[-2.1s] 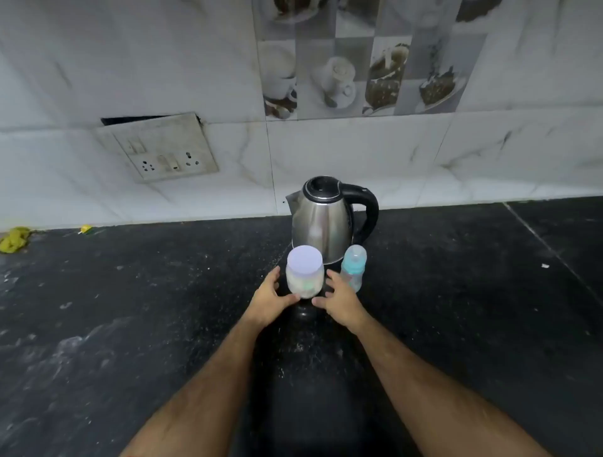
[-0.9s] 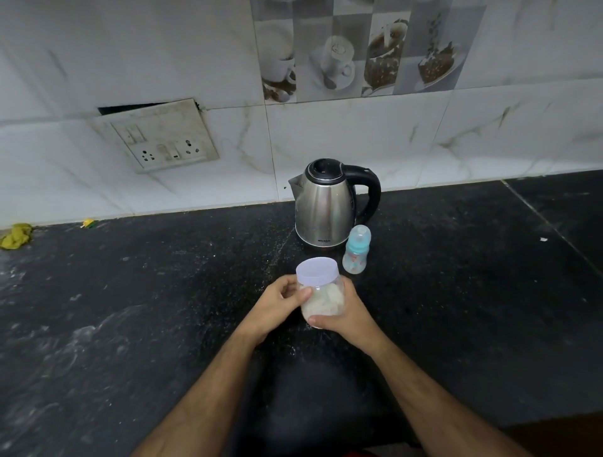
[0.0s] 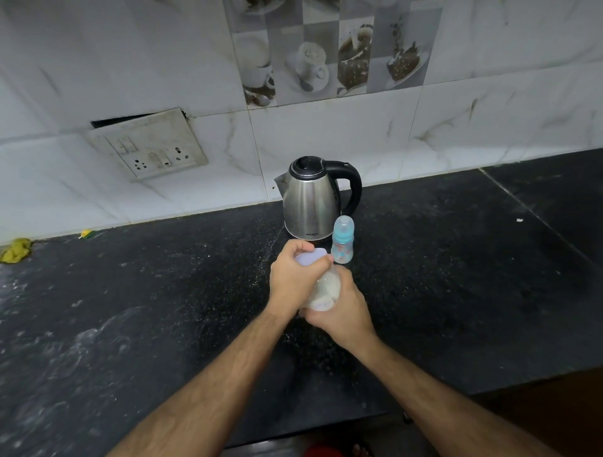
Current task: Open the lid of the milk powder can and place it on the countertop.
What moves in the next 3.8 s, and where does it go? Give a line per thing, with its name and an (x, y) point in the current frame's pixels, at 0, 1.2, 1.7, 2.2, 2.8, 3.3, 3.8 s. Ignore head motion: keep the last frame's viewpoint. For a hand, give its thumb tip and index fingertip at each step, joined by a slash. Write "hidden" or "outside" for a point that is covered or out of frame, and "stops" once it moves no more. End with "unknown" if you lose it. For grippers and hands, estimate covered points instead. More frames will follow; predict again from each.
clear jar of milk powder: (322, 287) (305, 289) (299, 299) (298, 300) (295, 277) (286, 272) (258, 271)
lavender jar lid: (311, 256) (298, 259) (291, 268) (284, 265) (230, 280) (224, 284) (222, 285)
small mint-green scoop: hidden hidden hidden hidden hidden (285, 264) (256, 264)
left hand: (332, 257)/(316, 249) (316, 270)/(295, 230) (311, 278)/(291, 240) (296, 267)/(286, 259) (231, 279)/(223, 281) (226, 284)/(207, 283) (240, 286)/(247, 269)
right hand: (297, 312)/(325, 267) (287, 316)/(311, 268) (283, 327)/(304, 277) (286, 326)/(308, 276) (283, 304)/(304, 261) (276, 299)/(290, 262) (249, 297)/(262, 264)

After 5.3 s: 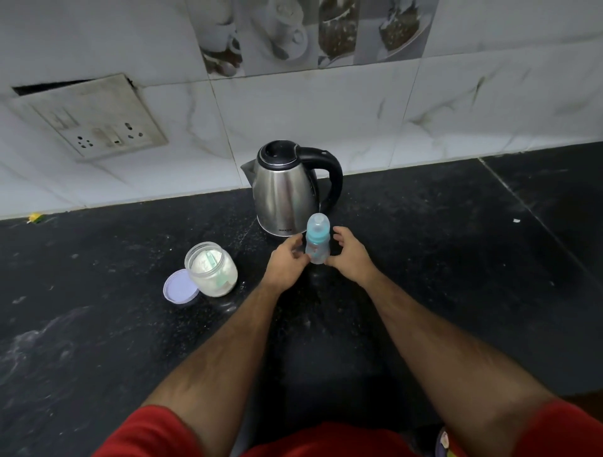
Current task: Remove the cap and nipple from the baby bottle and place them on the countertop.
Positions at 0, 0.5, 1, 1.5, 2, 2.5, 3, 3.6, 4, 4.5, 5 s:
clear baby bottle: (318, 252) (318, 257) (322, 286) (319, 307) (326, 315) (376, 300) (390, 288) (370, 289) (327, 299) (315, 294) (321, 290)
clear bottle cap: (318, 224) (318, 227) (328, 253) (317, 261) (321, 261) (327, 252) (338, 254) stops
bottle nipple with turquoise ring: (318, 235) (318, 238) (326, 266) (320, 276) (323, 285) (379, 270) (393, 258) (372, 257) (323, 260) (304, 258) (305, 257)
left hand: (312, 257)/(305, 235) (305, 261)/(316, 238) (305, 279)/(320, 256) (322, 270)/(324, 252) (325, 266)/(323, 246) (334, 261)/(323, 239) (344, 265)/(334, 241) (357, 253)/(352, 241) (346, 269)/(349, 266) (322, 267)/(324, 264) (321, 254)/(317, 255)
right hand: (316, 262)/(334, 231) (324, 262)/(322, 239) (313, 293)/(325, 261) (309, 311)/(314, 285) (313, 321)/(323, 296) (362, 302)/(379, 281) (377, 289)/(392, 269) (358, 291)/(370, 269) (315, 303)/(316, 277) (297, 298)/(305, 275) (311, 291)/(322, 280)

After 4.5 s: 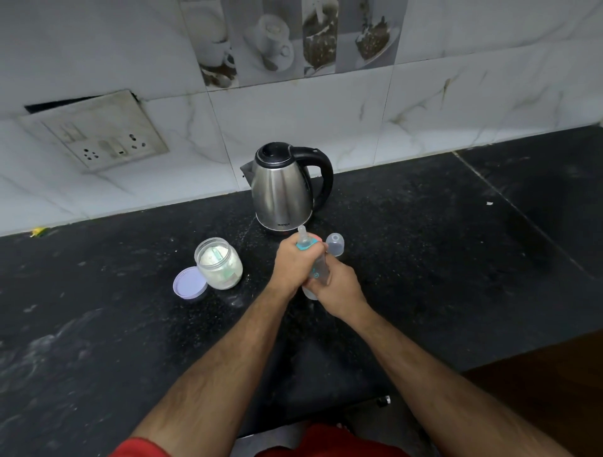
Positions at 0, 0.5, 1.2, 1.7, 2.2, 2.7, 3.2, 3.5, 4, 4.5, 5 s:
clear baby bottle: (317, 275) (321, 273) (308, 282) (314, 279) (311, 281) (316, 281) (316, 281) (316, 277) (335, 258) (335, 249) (330, 259)
bottle nipple with turquoise ring: (305, 242) (305, 242) (296, 245) (303, 249) (298, 252) (305, 255) (305, 255) (303, 254) (296, 244) (301, 251) (300, 253)
left hand: (322, 248)/(323, 247) (320, 238)/(316, 241) (317, 248)/(322, 249) (306, 246)/(316, 248) (315, 256)/(299, 249) (299, 267)/(302, 247) (303, 267)/(309, 246) (315, 262)/(312, 250) (303, 255)/(296, 233) (300, 261)/(302, 239) (294, 264)/(295, 241)
right hand: (301, 279)/(307, 259) (313, 273)/(322, 263) (294, 285)/(302, 270) (297, 284)/(310, 267) (294, 286)/(314, 270) (301, 288)/(319, 269) (301, 289)/(318, 269) (304, 288)/(320, 264) (324, 271)/(339, 252) (324, 261)/(336, 247) (319, 273)/(331, 254)

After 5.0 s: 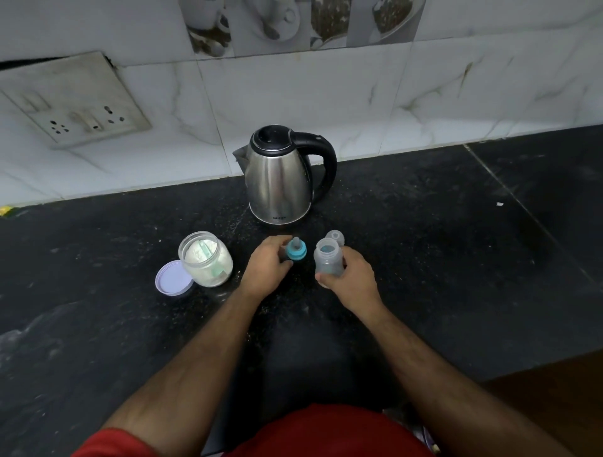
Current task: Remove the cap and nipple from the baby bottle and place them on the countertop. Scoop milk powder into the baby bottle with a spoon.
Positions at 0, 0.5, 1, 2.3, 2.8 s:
clear baby bottle: (329, 262) (274, 285) (257, 284) stops
left hand: (288, 263)/(290, 238) (258, 301)/(267, 283) (242, 307)/(249, 284) (216, 274)/(193, 244) (216, 275)/(194, 248)
right hand: (317, 276)/(330, 255) (265, 305)/(271, 277) (251, 305)/(258, 278) (192, 249)/(202, 248) (194, 250)/(203, 246)

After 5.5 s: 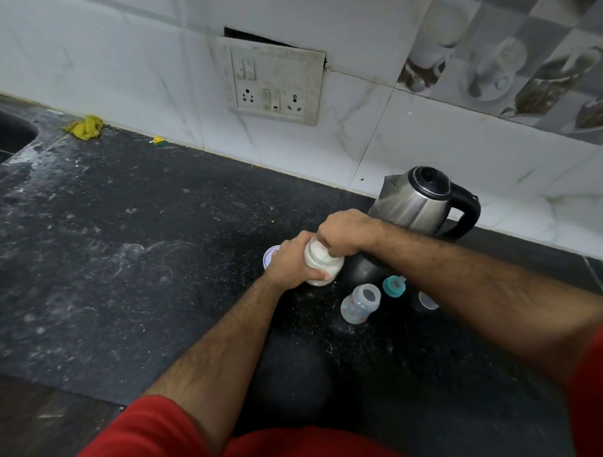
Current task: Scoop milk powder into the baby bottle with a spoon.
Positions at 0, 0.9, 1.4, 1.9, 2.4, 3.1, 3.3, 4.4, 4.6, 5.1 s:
small mint-green scoop: hidden (329, 245) (332, 247) (339, 251) (353, 249) (388, 293) (385, 293) (385, 287) (377, 265) (323, 251)
left hand: (328, 279)/(318, 241) (334, 280)/(320, 243) (336, 280)/(319, 244) (336, 279)/(317, 243) (323, 286)/(303, 258) (366, 319)/(355, 282) (369, 319)/(366, 285) (361, 311)/(347, 283) (327, 290)/(322, 281) (313, 275)/(303, 255)
right hand: (333, 245)/(332, 246) (340, 242)/(332, 241) (351, 247)/(349, 247) (359, 251)/(357, 247) (373, 257)/(377, 251) (413, 300)/(413, 297) (408, 301)/(404, 296) (410, 298)/(407, 293) (403, 274)/(400, 270) (341, 253)/(329, 254)

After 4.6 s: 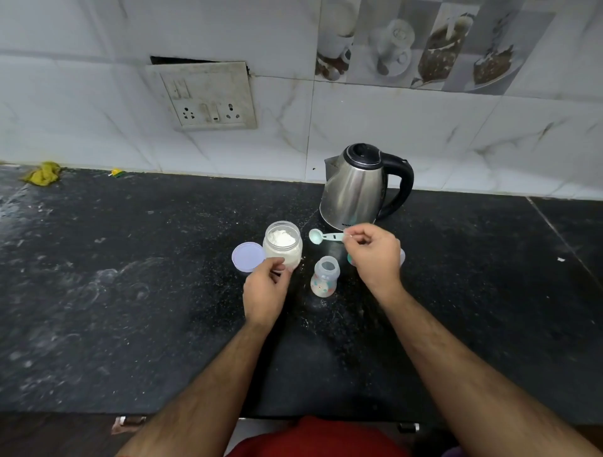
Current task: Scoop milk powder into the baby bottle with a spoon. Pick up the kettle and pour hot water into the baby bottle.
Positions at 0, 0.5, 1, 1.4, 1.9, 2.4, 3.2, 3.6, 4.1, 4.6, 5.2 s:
clear baby bottle: (325, 278) (325, 278) (325, 278) (325, 278) (326, 275) (336, 256) (339, 246) (341, 250) (331, 277) (327, 307) (325, 307)
small mint-green scoop: (327, 236) (281, 237) stops
steel kettle with black handle: (353, 189) (353, 189) (353, 189) (353, 189) (353, 189) (353, 189) (356, 189) (376, 175) (410, 226) (409, 294) (412, 306)
left hand: (289, 269)/(284, 263) (274, 259)/(263, 243) (272, 259)/(262, 248) (301, 285)/(296, 275) (339, 285)/(321, 262) (347, 264)/(332, 245) (349, 254)/(333, 236) (351, 259)/(337, 240) (339, 284)/(326, 264) (336, 317)/(325, 294) (333, 318)/(326, 295)
right hand: (347, 238)/(342, 234) (294, 233)/(284, 237) (299, 213)/(301, 220) (354, 263)/(349, 255) (374, 254)/(382, 251) (396, 203)/(417, 186) (388, 186)/(389, 182) (414, 167)/(417, 166) (459, 205)/(465, 209) (458, 280)/(464, 279) (462, 283)/(466, 284)

